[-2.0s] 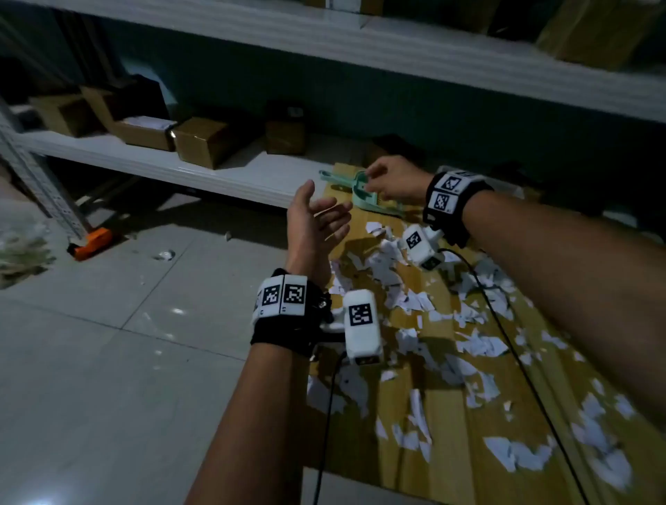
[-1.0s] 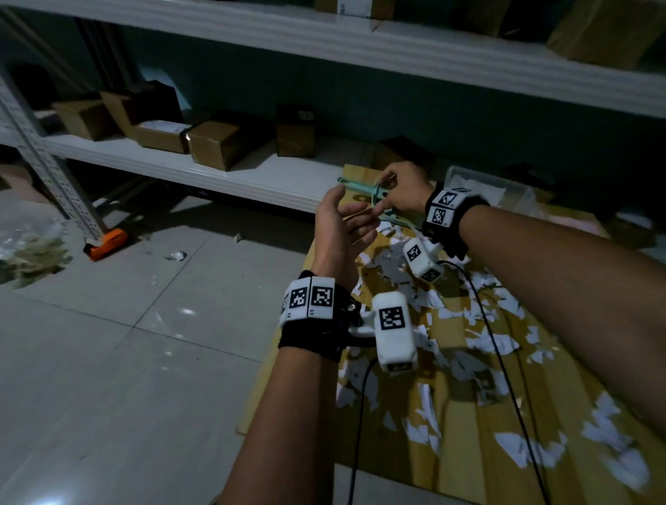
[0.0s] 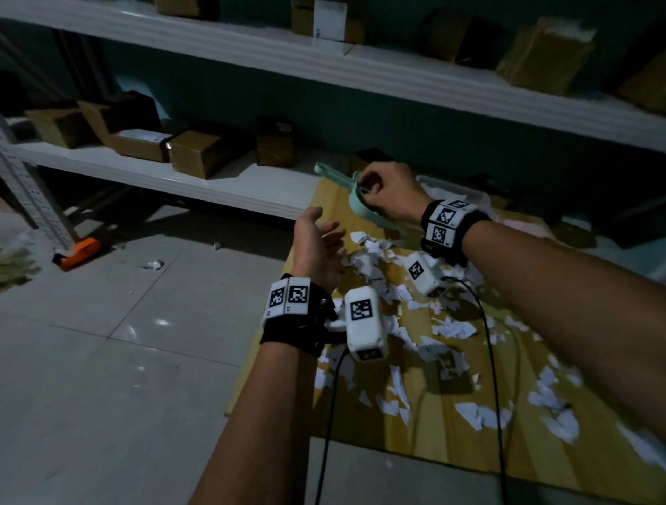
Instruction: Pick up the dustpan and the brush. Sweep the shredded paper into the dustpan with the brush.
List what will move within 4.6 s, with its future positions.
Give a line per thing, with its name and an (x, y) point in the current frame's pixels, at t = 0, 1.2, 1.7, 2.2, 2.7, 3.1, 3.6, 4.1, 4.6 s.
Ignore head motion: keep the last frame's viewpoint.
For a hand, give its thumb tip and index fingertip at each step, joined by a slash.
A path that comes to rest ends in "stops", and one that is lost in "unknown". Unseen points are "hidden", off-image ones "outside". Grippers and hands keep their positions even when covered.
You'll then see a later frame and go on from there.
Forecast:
mint green dustpan: (362, 204) (488, 274) (472, 296) (483, 308) (472, 314) (460, 262) (436, 293) (437, 295) (456, 303)
green hand brush with yellow bristles: (355, 188) (484, 258) (467, 283) (484, 282) (478, 286) (553, 274) (595, 288) (562, 316) (509, 309)
shredded white paper scraps: (427, 318) (427, 318) (427, 318) (427, 318) (427, 318) (427, 318) (427, 318) (427, 318) (449, 327)
left hand: (323, 209)/(342, 225) (494, 281)/(484, 243) (459, 295)/(461, 269) (480, 283)/(473, 262) (461, 286)/(467, 266) (431, 244)/(425, 235) (423, 264)/(420, 256) (424, 267)/(416, 260) (442, 276)/(429, 273)
right hand: (367, 194)/(361, 181) (489, 285)/(488, 256) (474, 298)/(469, 271) (489, 296)/(494, 274) (486, 301)/(482, 275) (542, 258)/(568, 232) (598, 284)/(604, 267) (572, 283)/(576, 272) (514, 278)/(518, 279)

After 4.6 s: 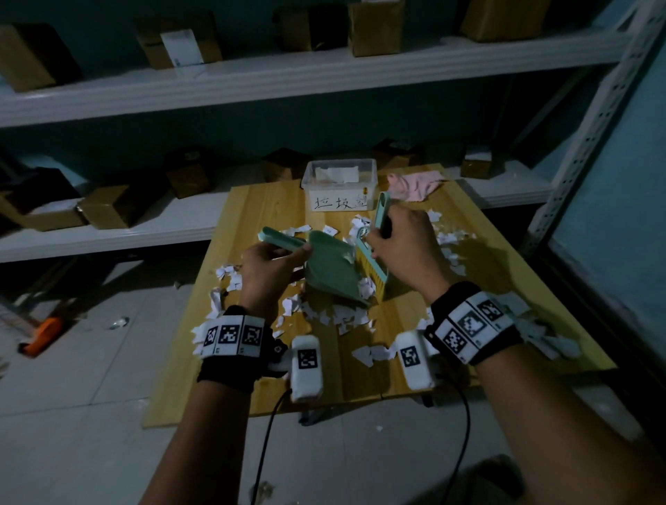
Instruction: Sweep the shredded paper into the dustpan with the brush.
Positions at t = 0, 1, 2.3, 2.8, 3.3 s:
mint green dustpan: (330, 266) (333, 275) (332, 176) (352, 173) (358, 151)
green hand brush with yellow bristles: (373, 255) (414, 235) (413, 220) (422, 209) (425, 210)
shredded white paper scraps: (362, 287) (359, 250) stops
left hand: (306, 247)/(303, 247) (269, 260)/(276, 267) (289, 192)/(297, 191) (310, 159)/(315, 163) (326, 133)/(318, 133)
right hand: (367, 228)/(373, 227) (421, 201)/(426, 202) (424, 191)/(427, 189) (432, 178)/(433, 179) (435, 180)/(436, 181)

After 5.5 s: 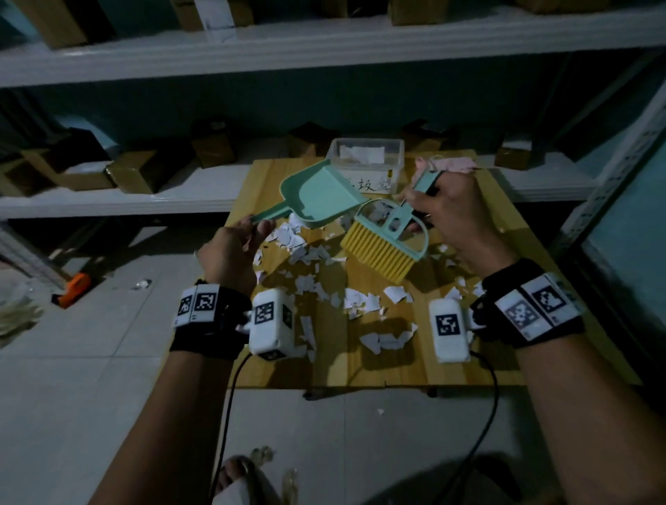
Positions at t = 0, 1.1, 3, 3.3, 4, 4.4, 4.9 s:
mint green dustpan: (317, 195) (335, 236) hidden (345, 196) (362, 146) (383, 136) (383, 115)
green hand brush with yellow bristles: (388, 235) (454, 224) (433, 217) (431, 215) (429, 206) (438, 213) (453, 212)
shredded white paper scraps: (317, 271) (317, 271) hidden (359, 193) (389, 218) stops
left hand: (246, 226)/(246, 221) (261, 225)/(270, 224) unknown
right hand: (407, 191)/(403, 195) (474, 180)/(478, 186) (446, 184)/(450, 188) (446, 183)/(449, 184) (437, 176)/(441, 179) (442, 181)/(444, 186) (461, 177)/(463, 181)

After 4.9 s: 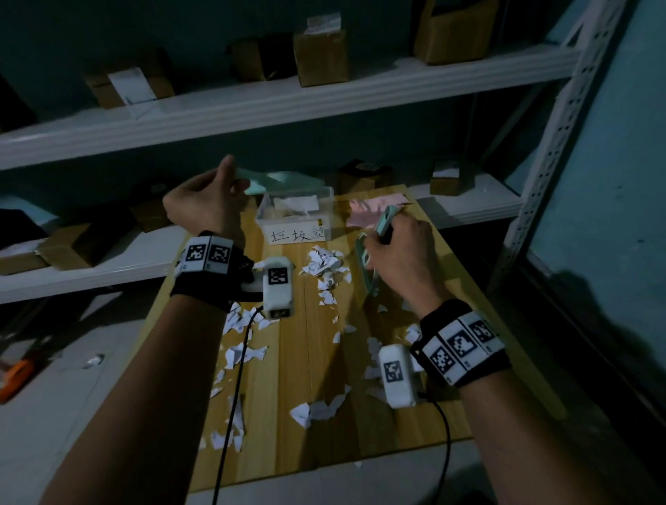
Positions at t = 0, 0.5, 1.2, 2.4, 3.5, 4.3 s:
mint green dustpan: (281, 181) (270, 215) (244, 279) (200, 274) (148, 285) (128, 286)
green hand brush with yellow bristles: (367, 262) (362, 264) (333, 292) (236, 341) (133, 375) (122, 408)
shredded white paper scraps: (326, 269) (326, 269) (326, 269) (326, 269) (200, 381) (189, 406)
left hand: (234, 157)/(231, 166) (210, 201)/(203, 194) (159, 300)/(181, 293) (109, 308)/(125, 302) (37, 324)/(48, 321) (15, 327)/(31, 322)
right hand: (368, 228)/(371, 231) (362, 233)/(367, 237) (331, 252)/(337, 256) (251, 295)/(249, 301) (154, 327)/(157, 333) (127, 359)/(151, 369)

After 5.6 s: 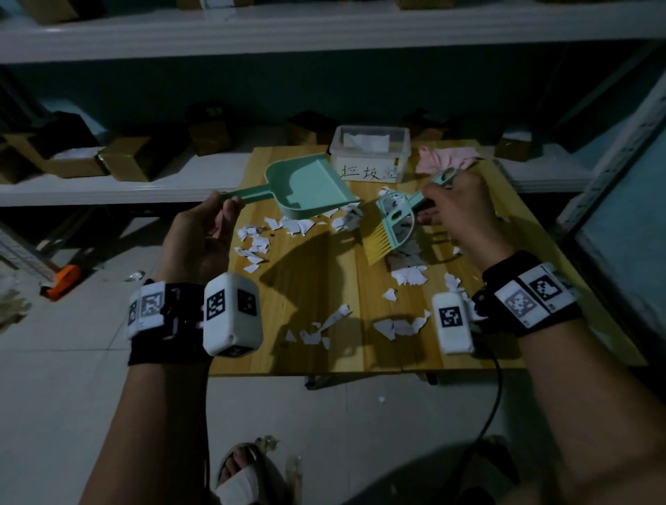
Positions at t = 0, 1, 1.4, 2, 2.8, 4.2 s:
mint green dustpan: (305, 186) (294, 189) (301, 189) (307, 187) (316, 193) (370, 209)
green hand brush with yellow bristles: (392, 222) (317, 302) (384, 256) (393, 250) (411, 268) (520, 294)
shredded white paper scraps: (406, 260) (395, 217) stops
left hand: (216, 192)/(230, 195) (205, 193)/(220, 195) (216, 192)/(228, 196) (219, 192)/(230, 192) (231, 194)/(244, 193) (294, 202)/(303, 203)
right hand: (427, 184)/(421, 187) (324, 257)/(323, 263) (398, 210)/(398, 219) (413, 198)/(406, 206) (406, 222)/(404, 218) (527, 242)/(516, 239)

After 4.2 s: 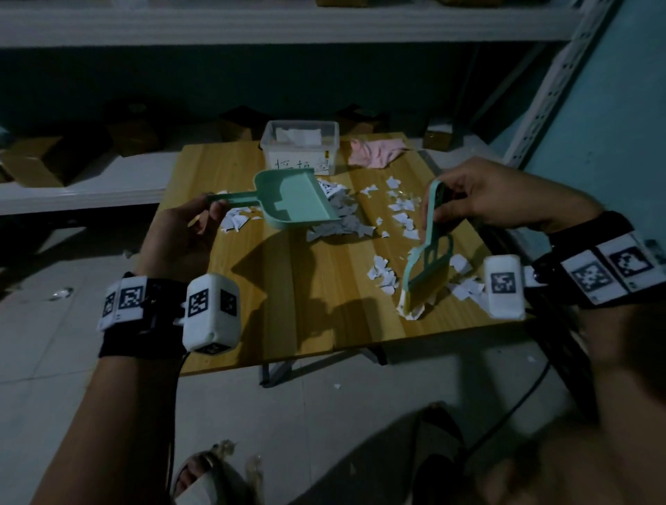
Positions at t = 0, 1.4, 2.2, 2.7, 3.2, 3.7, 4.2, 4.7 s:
mint green dustpan: (290, 198) (272, 196) (267, 202) (259, 221) (286, 225) (289, 225) (276, 202) (284, 177)
green hand brush with yellow bristles: (428, 266) (352, 209) (358, 231) (392, 200) (342, 213) (319, 211) (368, 165) (387, 174)
shredded white paper scraps: (343, 213) (325, 200) (325, 207) (325, 207) (318, 212) (296, 223) (281, 198) (291, 172)
left hand: (211, 195)/(220, 195) (188, 193)/(197, 191) (180, 194)/(189, 191) (176, 196)/(185, 197) (214, 200)/(221, 199) (220, 201)/(223, 197) (196, 206)/(202, 203) (204, 193)/(208, 192)
right hand: (429, 219)/(420, 217) (370, 182)/(359, 179) (360, 191)/(354, 189) (386, 157)/(400, 181) (326, 176)/(333, 194) (319, 160)/(328, 184) (404, 112)/(394, 130) (418, 123)/(412, 144)

